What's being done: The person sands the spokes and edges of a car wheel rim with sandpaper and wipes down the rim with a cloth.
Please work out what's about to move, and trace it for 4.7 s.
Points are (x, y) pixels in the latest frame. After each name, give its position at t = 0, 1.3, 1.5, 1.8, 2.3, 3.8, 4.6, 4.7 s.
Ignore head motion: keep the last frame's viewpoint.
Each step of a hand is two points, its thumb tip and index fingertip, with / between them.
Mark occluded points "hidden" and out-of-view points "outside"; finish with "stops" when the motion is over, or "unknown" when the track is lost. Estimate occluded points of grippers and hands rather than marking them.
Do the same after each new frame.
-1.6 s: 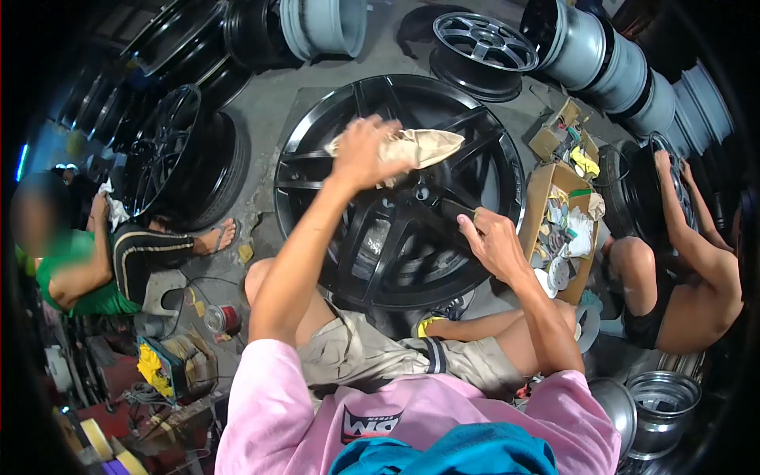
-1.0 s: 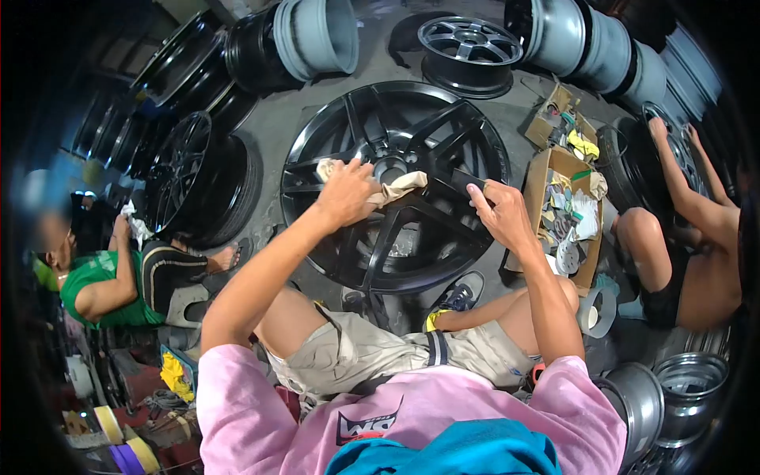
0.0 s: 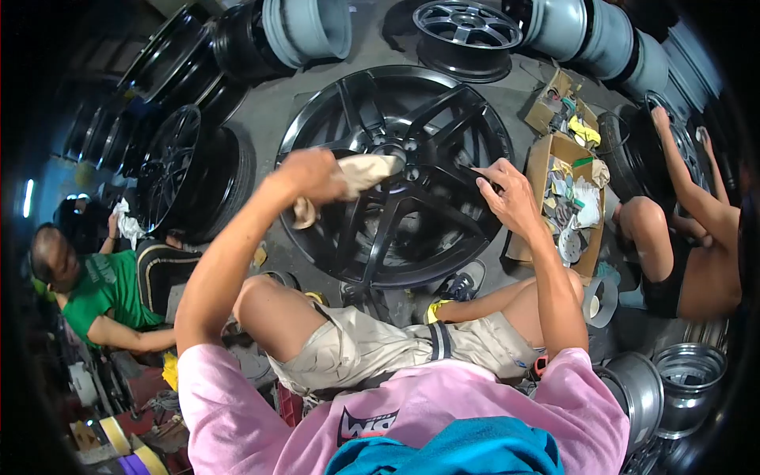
beige cloth: (351, 177) (334, 135) stops
small piece of sandpaper: (473, 173) (408, 161) (395, 151) (386, 145) (361, 160) (415, 168) (402, 165) (383, 182)
left hand: (337, 189)/(327, 181) (354, 145)/(334, 131) (348, 147)/(331, 132) (342, 149)/(326, 133) stops
right hand: (482, 182)/(478, 171) (413, 175)/(409, 162) (398, 163)/(393, 151) (393, 158)/(388, 142) (375, 168)/(366, 160) (419, 177)/(422, 172) (399, 175)/(401, 170) (383, 195)/(384, 188)

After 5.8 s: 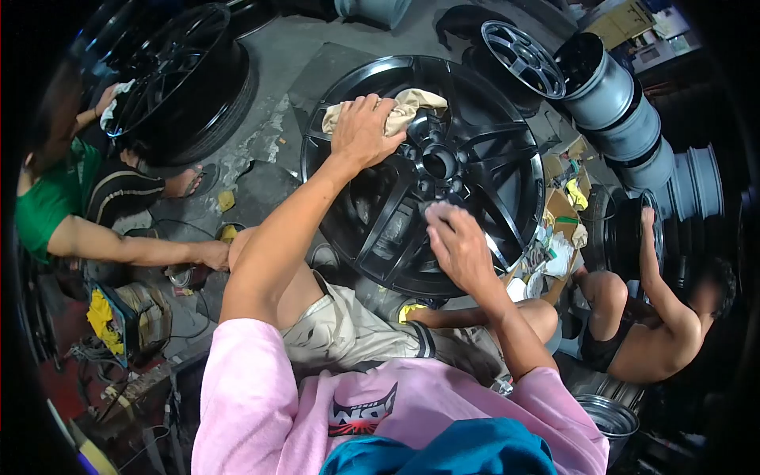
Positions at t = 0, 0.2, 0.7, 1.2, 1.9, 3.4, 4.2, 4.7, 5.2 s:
small piece of sandpaper: (433, 210) (451, 189) (437, 205) (454, 197) (450, 198) (444, 220) (462, 213) (474, 199) (493, 230)
right hand: (432, 232)/(430, 215) (448, 204)/(449, 192) (432, 225)/(431, 207) (448, 211)/(450, 197) (441, 226)/(442, 204) (428, 237)/(448, 214) (457, 225)/(470, 217) (457, 214)/(478, 200) (470, 244)/(490, 232)

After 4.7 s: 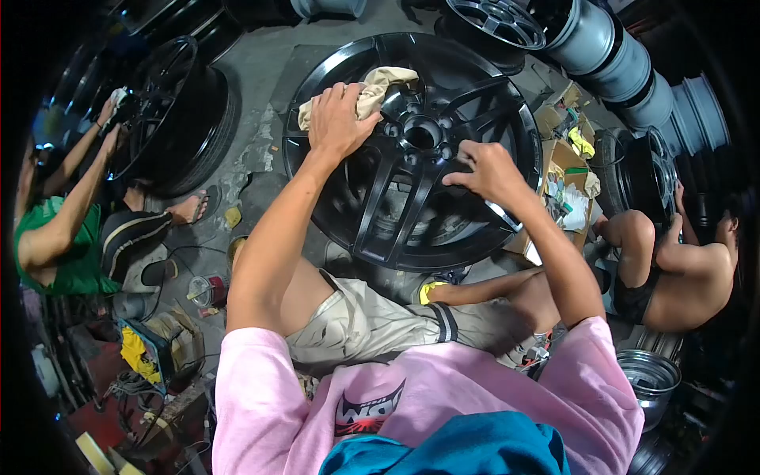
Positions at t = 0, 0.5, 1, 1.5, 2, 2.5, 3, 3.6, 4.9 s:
beige cloth: (366, 96) (366, 95) (367, 96) (456, 163) (426, 133) (402, 104) stops
small piece of sandpaper: (463, 163) (491, 191) (522, 221) (549, 227) (551, 234) (476, 189) (452, 165) (459, 170) (493, 160)
left hand: (376, 109)/(363, 89) (376, 109)/(363, 88) (376, 107)/(366, 87) (469, 206)/(478, 181) (408, 143)/(414, 129) (476, 176)/(471, 150) (446, 276)/(449, 239) (463, 287)/(464, 244) (302, 164)/(292, 198)
right hand: (449, 182)/(468, 163) (470, 210)/(489, 194) (506, 227)/(531, 218) (551, 222)/(555, 217) (541, 237)/(548, 222) (471, 211)/(471, 190) (448, 183)/(449, 164) (455, 191)/(455, 172) (493, 154)/(490, 175)

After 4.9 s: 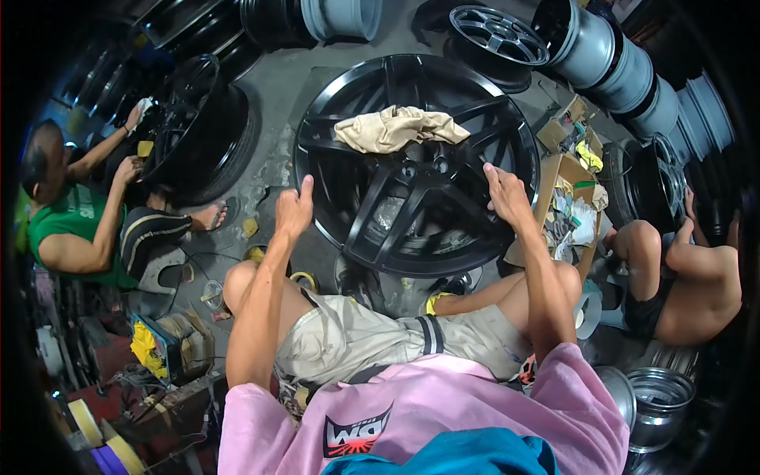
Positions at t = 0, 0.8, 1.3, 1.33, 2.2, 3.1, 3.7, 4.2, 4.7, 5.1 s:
beige cloth: (398, 128) (398, 128) (398, 128) (398, 128) (398, 128) (398, 128) (398, 128) (398, 128) (398, 128) (406, 114)
small piece of sandpaper: (488, 170) (441, 163) (436, 164) (445, 169) (472, 244) (477, 206) (460, 181) (446, 158) (447, 154) (448, 152)
left hand: (310, 176)/(301, 207) (373, 177)/(348, 138) (374, 207)/(354, 147) (373, 206)/(354, 147) (391, 198)/(381, 158) (452, 208)/(440, 204) (406, 163)/(396, 163) (384, 162)/(377, 162) (385, 169)/(378, 168) (402, 120)/(402, 97)
right hand: (486, 164)/(486, 185) (442, 182)/(435, 161) (447, 186)/(442, 171) (456, 202)/(449, 186) (484, 252)/(475, 237) (477, 225)/(476, 207) (461, 203)/(460, 184) (444, 169)/(446, 155) (435, 165)/(442, 153) (452, 166)/(452, 151)

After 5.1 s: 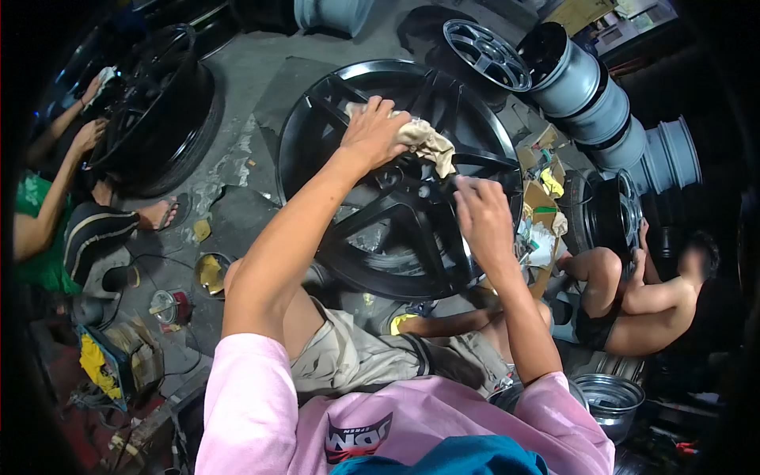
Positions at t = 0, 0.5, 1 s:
beige cloth: (410, 133) (321, 88) (319, 93)
small piece of sandpaper: (454, 184) (436, 169) (423, 175)
left hand: (402, 138)/(408, 114) (319, 84)/(294, 82) (321, 95)/(292, 90)
right hand: (456, 200)/(458, 184) (429, 184)/(434, 168) (423, 195)/(423, 176)

